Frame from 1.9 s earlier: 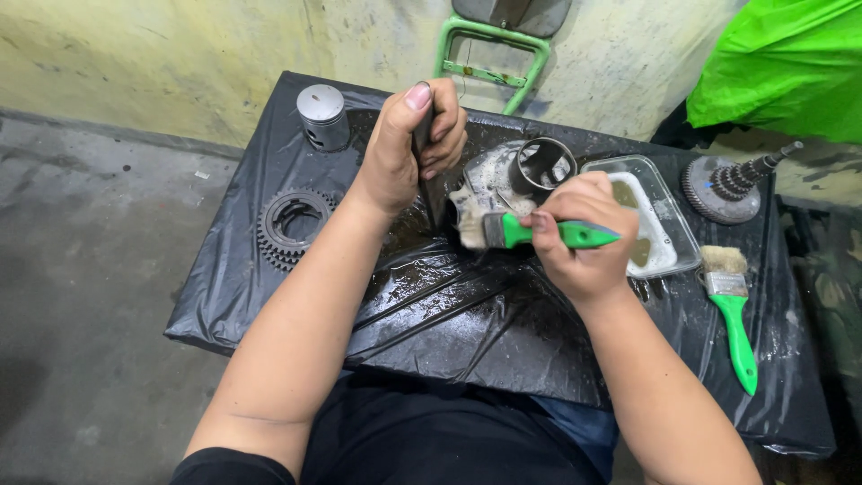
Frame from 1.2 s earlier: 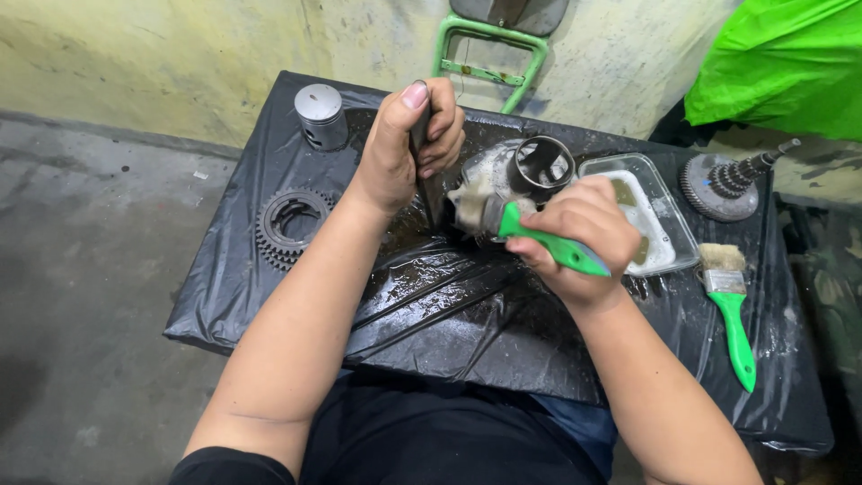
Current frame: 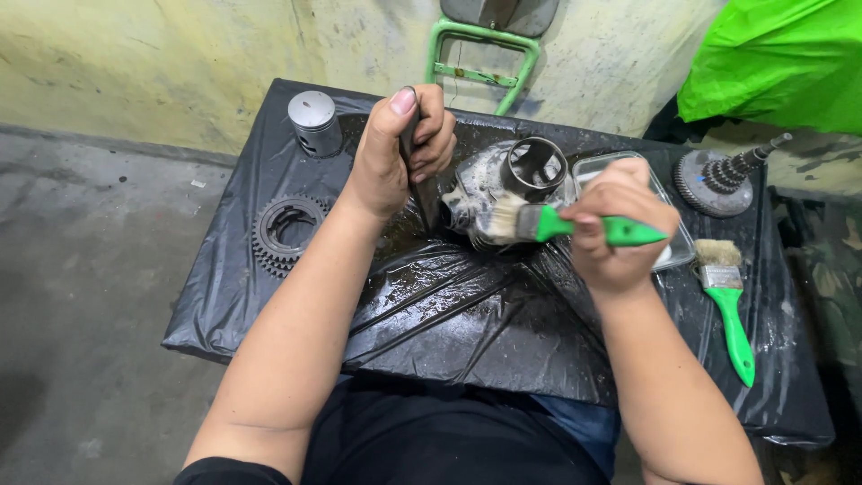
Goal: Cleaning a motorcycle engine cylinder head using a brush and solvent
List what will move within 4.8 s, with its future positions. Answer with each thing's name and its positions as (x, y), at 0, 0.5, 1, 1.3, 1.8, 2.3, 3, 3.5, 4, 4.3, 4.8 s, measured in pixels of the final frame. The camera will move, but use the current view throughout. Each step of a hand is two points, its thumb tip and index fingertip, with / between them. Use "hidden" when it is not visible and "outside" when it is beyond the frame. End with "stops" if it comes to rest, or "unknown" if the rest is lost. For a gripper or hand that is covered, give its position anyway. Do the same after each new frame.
green-handled paintbrush: (572, 226) (521, 198) (546, 215) (525, 211) (506, 204) (543, 222) (539, 218) (572, 226) (574, 220) (621, 201) (651, 169)
right hand: (581, 217)/(559, 221) (515, 197)/(514, 202) (553, 191)/(534, 212) (529, 204)/(513, 208) (498, 205)/(496, 203) (546, 213)/(537, 224) (547, 205)/(526, 212) (599, 201)/(563, 226) (594, 188)/(563, 223) (653, 158)/(611, 196) (692, 129)/(642, 159)

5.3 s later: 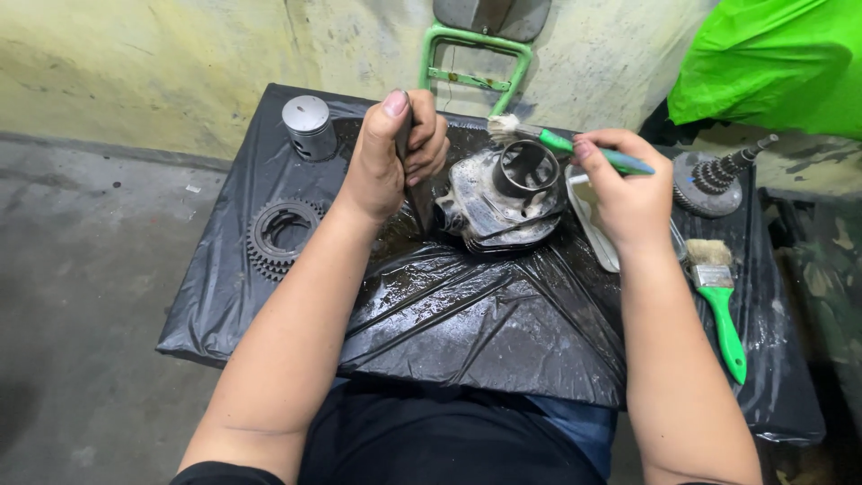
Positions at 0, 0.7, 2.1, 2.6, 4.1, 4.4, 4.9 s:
green-handled paintbrush: (570, 145) (579, 133) (492, 126) (498, 114) (615, 147) (616, 186) (591, 222)
left hand: (406, 98)/(412, 146) (397, 93)/(409, 147) (401, 95)/(410, 146) (403, 95)/(410, 147) (427, 104)/(427, 145) stops
right hand: (580, 145)/(581, 142) (619, 117)/(600, 123) (499, 85)/(509, 98) (505, 69)/(518, 87) (635, 111)/(640, 126) (630, 170)/(631, 183) (606, 203)/(610, 219)

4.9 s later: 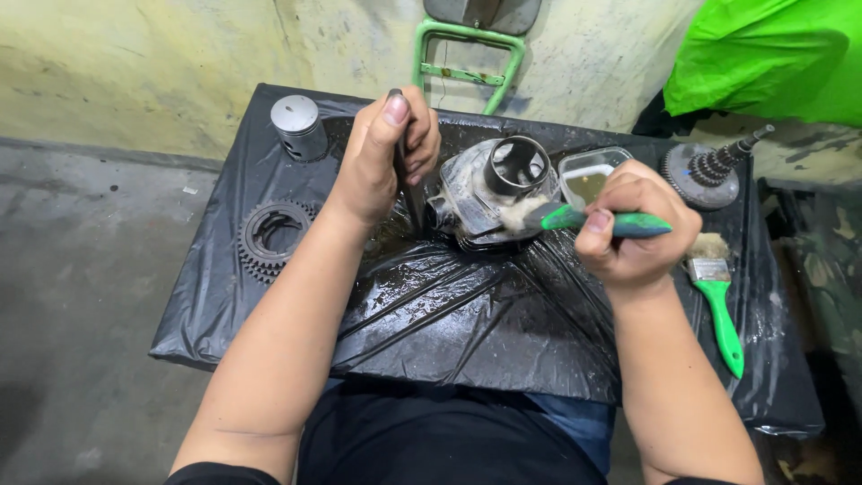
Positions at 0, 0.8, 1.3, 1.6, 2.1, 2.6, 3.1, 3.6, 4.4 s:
green-handled paintbrush: (582, 220) (583, 210) (571, 211) (588, 207) (596, 200) (559, 219) (660, 167) (620, 186) (623, 182)
left hand: (407, 101)/(411, 145) (407, 105)/(410, 148) (400, 109)/(401, 151) (422, 120)/(410, 158) (432, 126)/(417, 159) (417, 117)/(416, 155) (411, 116)/(412, 154) (405, 113)/(411, 153) (405, 112)/(411, 152)
right hand: (597, 200)/(602, 216) (603, 183)/(615, 195) (591, 181)/(594, 193) (614, 177)/(615, 195) (625, 171)/(629, 181) (578, 185)/(581, 201) (729, 134)/(711, 149) (655, 153)/(651, 165) (666, 152)/(661, 165)

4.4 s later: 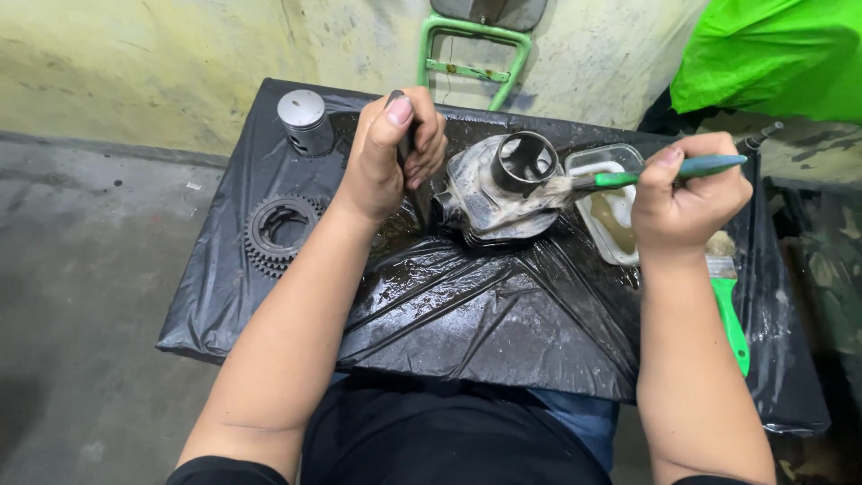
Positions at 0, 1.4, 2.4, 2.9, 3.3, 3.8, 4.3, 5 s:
green-handled paintbrush: (630, 178) (652, 173) (630, 167) (634, 168) (642, 161) (650, 162) (637, 165) (635, 165)
left hand: (413, 106)/(419, 147) (404, 98)/(414, 143) (390, 90)/(413, 146) (388, 88)/(412, 144) (407, 91)/(419, 141) (434, 102)/(426, 131) (429, 99)/(417, 131) (403, 76)/(396, 103)
right hand: (675, 147)/(669, 161) (687, 112)/(693, 143) (619, 145)/(620, 165) (629, 142)/(628, 162) (639, 131)/(638, 148) (649, 131)/(647, 148) (628, 141)/(631, 153) (624, 142)/(627, 165)

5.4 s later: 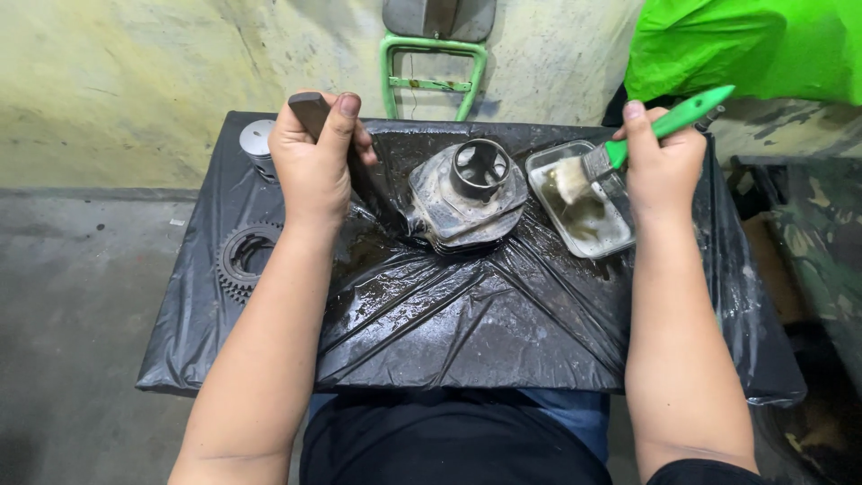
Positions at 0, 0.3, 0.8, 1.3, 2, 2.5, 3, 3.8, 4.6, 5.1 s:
green-handled paintbrush: (630, 145) (593, 145) (618, 138) (606, 160) (551, 198) (541, 198) (523, 207) (470, 206) (485, 214) (490, 237)
right hand: (634, 104)/(619, 136) (601, 118)/(591, 132) (631, 100)/(610, 130) (609, 128)/(599, 146) (529, 177)/(530, 192) (529, 180)/(529, 187) (509, 193)/(505, 203) (448, 212)/(449, 197) (464, 212)/(465, 199) (468, 237)/(467, 231)

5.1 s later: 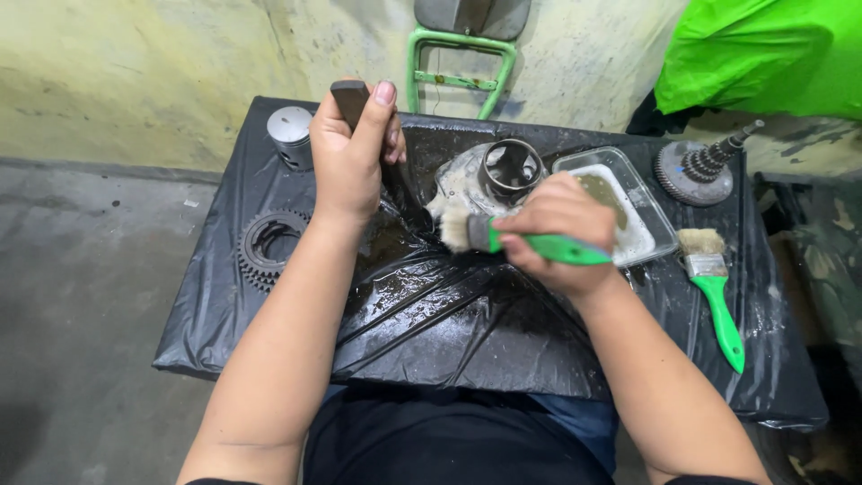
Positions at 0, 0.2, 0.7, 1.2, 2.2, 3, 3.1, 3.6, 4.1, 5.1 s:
green-handled paintbrush: (519, 240) (590, 200) (641, 174) (617, 184) stops
flat metal file: (387, 164) (387, 163) (386, 161) (369, 147) (510, 190) (535, 210) (495, 214) (473, 219) (469, 213) (462, 213)
left hand: (388, 89)/(378, 112) (388, 89)/(378, 112) (359, 85)/(387, 108) (336, 142)/(345, 123) (552, 338)/(575, 309) (455, 156)/(467, 137) (444, 138)/(451, 131) (444, 176)/(450, 147) (432, 162)/(441, 148) (433, 167)/(438, 165)
right hand: (498, 238)/(496, 232) (605, 188)/(580, 194) (660, 131)/(669, 155) (672, 119)/(674, 120) (552, 227)/(522, 258) (574, 249)/(570, 222) (543, 270)/(537, 234) (504, 281)/(482, 224) (489, 271)/(477, 217) (482, 267)/(466, 217)

